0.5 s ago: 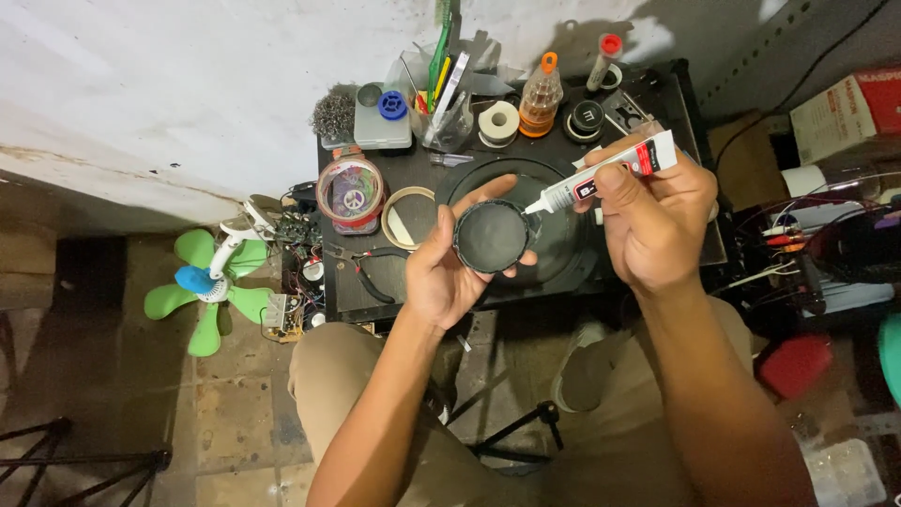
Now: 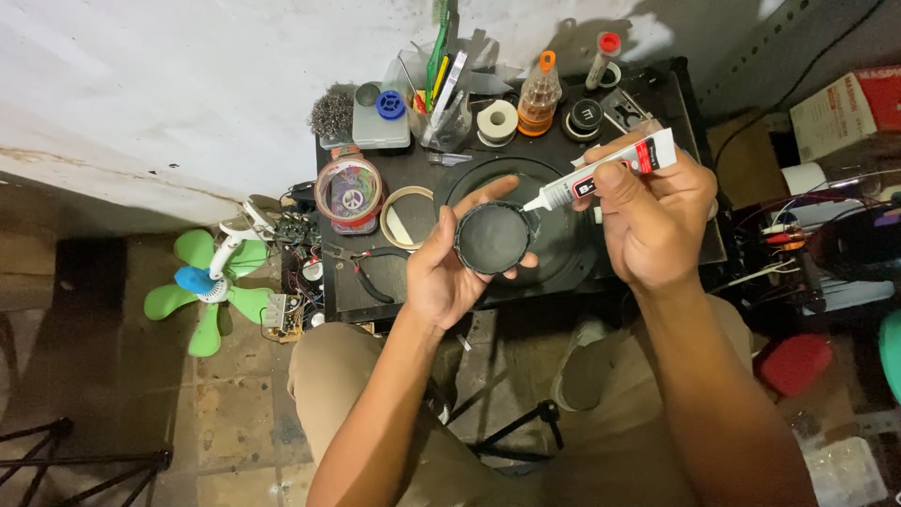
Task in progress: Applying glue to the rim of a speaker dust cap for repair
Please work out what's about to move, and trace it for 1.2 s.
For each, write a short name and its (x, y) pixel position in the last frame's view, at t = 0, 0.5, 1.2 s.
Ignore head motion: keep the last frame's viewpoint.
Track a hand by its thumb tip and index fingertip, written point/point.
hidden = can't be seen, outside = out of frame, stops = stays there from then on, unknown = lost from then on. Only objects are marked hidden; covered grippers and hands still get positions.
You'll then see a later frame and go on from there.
black round speaker dust cap: (493, 237) (492, 234) (478, 219)
white and red glue tube: (607, 172) (611, 162) (621, 150)
left hand: (446, 208)/(512, 183) (442, 206)/(510, 180) (431, 199)/(491, 167)
right hand: (601, 168)/(593, 158) (618, 158)/(601, 150) (637, 136)/(615, 133)

